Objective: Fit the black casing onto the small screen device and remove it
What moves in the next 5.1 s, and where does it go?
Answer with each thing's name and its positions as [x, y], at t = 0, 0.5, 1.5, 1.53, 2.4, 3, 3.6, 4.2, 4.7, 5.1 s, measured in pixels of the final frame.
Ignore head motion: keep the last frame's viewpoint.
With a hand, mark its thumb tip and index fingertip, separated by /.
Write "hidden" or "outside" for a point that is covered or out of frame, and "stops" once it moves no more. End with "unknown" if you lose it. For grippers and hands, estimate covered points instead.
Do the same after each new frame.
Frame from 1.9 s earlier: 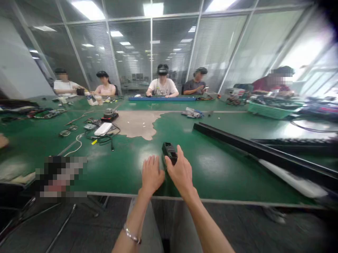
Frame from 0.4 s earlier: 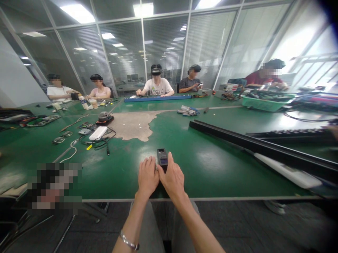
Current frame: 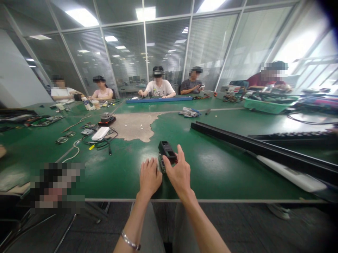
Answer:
black plastic casing: [168, 153] [182, 158] [181, 160] [181, 160] [163, 156] [163, 159] [163, 159] [176, 153] [183, 158] [184, 158]
left hand: [157, 171]/[158, 159] [167, 175]/[158, 159] [165, 173]/[161, 161] [164, 173]/[161, 161] [156, 169]/[152, 157] [156, 170]/[153, 158] [158, 167]/[158, 161] [158, 172]/[157, 161] [165, 173]/[158, 160] [167, 173]/[159, 161]
right hand: [166, 156]/[180, 145] [182, 164]/[193, 154] [181, 166]/[191, 156] [181, 165]/[191, 155] [162, 161]/[171, 149] [162, 166]/[170, 154] [160, 164]/[170, 152] [172, 158]/[185, 148] [181, 162]/[193, 153] [181, 164]/[194, 154]

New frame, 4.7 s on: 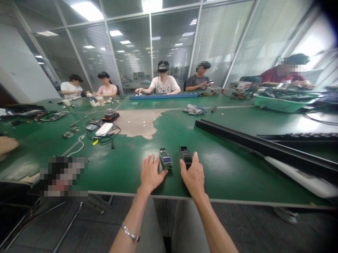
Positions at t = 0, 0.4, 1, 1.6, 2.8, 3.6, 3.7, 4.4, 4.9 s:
black plastic casing: [185, 156] [186, 157] [184, 155] [165, 152] [165, 155] [190, 158] [190, 158] [189, 158] [170, 154]
left hand: [167, 171]/[160, 158] [168, 171]/[161, 158] [166, 171]/[162, 159] [163, 168]/[163, 161] [161, 167]/[158, 157] [167, 170]/[161, 159] [167, 170]/[161, 159] [166, 170]/[162, 160] [162, 172]/[160, 160]
right hand: [183, 160]/[196, 152] [183, 162]/[197, 153] [182, 159]/[196, 150] [163, 157]/[173, 145] [163, 160]/[173, 148] [188, 162]/[201, 153] [188, 163]/[201, 153] [188, 164]/[200, 154] [169, 157]/[181, 146]

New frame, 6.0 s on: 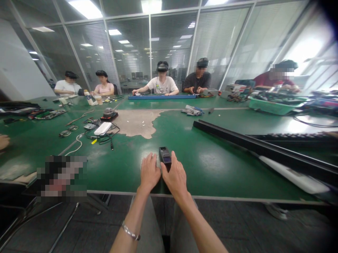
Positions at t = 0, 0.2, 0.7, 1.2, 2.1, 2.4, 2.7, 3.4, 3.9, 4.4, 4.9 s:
black plastic casing: [165, 157] [166, 157] [166, 155] [187, 154] [186, 157] [187, 156] [169, 151] [165, 156] [165, 157] [179, 145] [187, 157]
left hand: [156, 168]/[156, 155] [156, 167]/[156, 155] [158, 168]/[157, 155] [169, 170]/[160, 157] [168, 169]/[162, 157] [166, 171]/[162, 158] [168, 173]/[162, 159] [161, 168]/[156, 155] [161, 167]/[157, 156] [168, 172]/[158, 157] [169, 170]/[161, 157]
right hand: [164, 163]/[173, 151] [163, 163]/[175, 150] [165, 160]/[175, 148] [185, 160]/[198, 150] [185, 162]/[197, 153] [185, 159]/[198, 150] [168, 156]/[180, 144] [164, 163]/[174, 151] [164, 162]/[174, 150] [177, 152]/[191, 141] [185, 162]/[199, 152]

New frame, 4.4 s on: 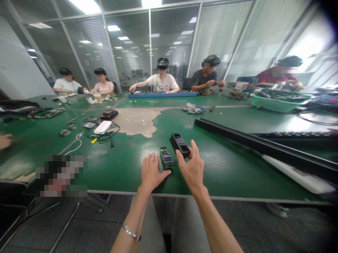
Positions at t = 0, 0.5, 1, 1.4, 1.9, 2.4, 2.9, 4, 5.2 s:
black plastic casing: [180, 145] [188, 157] [188, 156] [181, 151] [166, 152] [166, 156] [166, 155] [186, 157] [167, 153]
left hand: [169, 172]/[159, 157] [170, 169]/[162, 157] [169, 169]/[163, 157] [166, 168]/[163, 159] [163, 169]/[163, 158] stops
right hand: [179, 152]/[193, 140] [187, 161]/[201, 152] [187, 162]/[200, 152] [182, 157]/[197, 146] [165, 157]/[177, 143] [165, 162]/[175, 149] [165, 161]/[174, 147] [184, 163]/[197, 152] [165, 159]/[176, 145]

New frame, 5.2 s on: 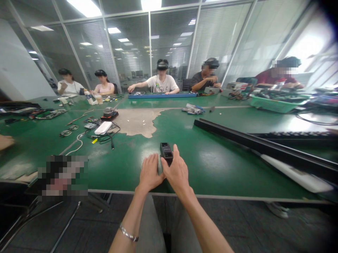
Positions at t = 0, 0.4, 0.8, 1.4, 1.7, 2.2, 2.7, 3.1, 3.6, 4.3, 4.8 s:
black plastic casing: [166, 153] [165, 156] [166, 156] [166, 155] [177, 148] [184, 156] [184, 156] [183, 156] [169, 150] [165, 155] [165, 155]
left hand: [164, 172]/[158, 155] [156, 172]/[157, 154] [159, 170]/[157, 155] [163, 172]/[161, 158] [167, 173]/[161, 158] [167, 169]/[162, 158] [167, 169]/[162, 158] [166, 169]/[163, 158] [164, 170]/[162, 159] [154, 161]/[159, 158] [155, 165]/[156, 155]
right hand: [165, 158]/[176, 145] [164, 163]/[174, 150] [163, 160]/[173, 147] [164, 158]/[175, 146] [176, 153]/[190, 141] [181, 161]/[194, 151] [179, 162]/[197, 152] [180, 163]/[193, 152] [167, 156]/[180, 143] [163, 162]/[174, 149] [163, 161]/[173, 149]

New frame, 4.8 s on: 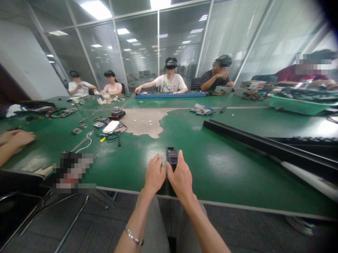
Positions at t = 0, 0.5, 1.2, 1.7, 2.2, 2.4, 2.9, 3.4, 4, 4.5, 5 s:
black plastic casing: [172, 157] [183, 151] [194, 158] [194, 158] [189, 154] [178, 153] [172, 153] [171, 157] [171, 157] [188, 150] [197, 159]
left hand: [162, 167]/[162, 156] [166, 171]/[165, 157] [174, 171]/[167, 159] unknown
right hand: [170, 163]/[180, 151] [180, 157]/[195, 146] [191, 164]/[206, 155] [192, 165]/[207, 155] [188, 160]/[203, 150] [177, 159]/[191, 146] [169, 160]/[181, 148] [169, 164]/[181, 153] [169, 163]/[180, 152] [186, 157]/[202, 145] [195, 165]/[209, 156]

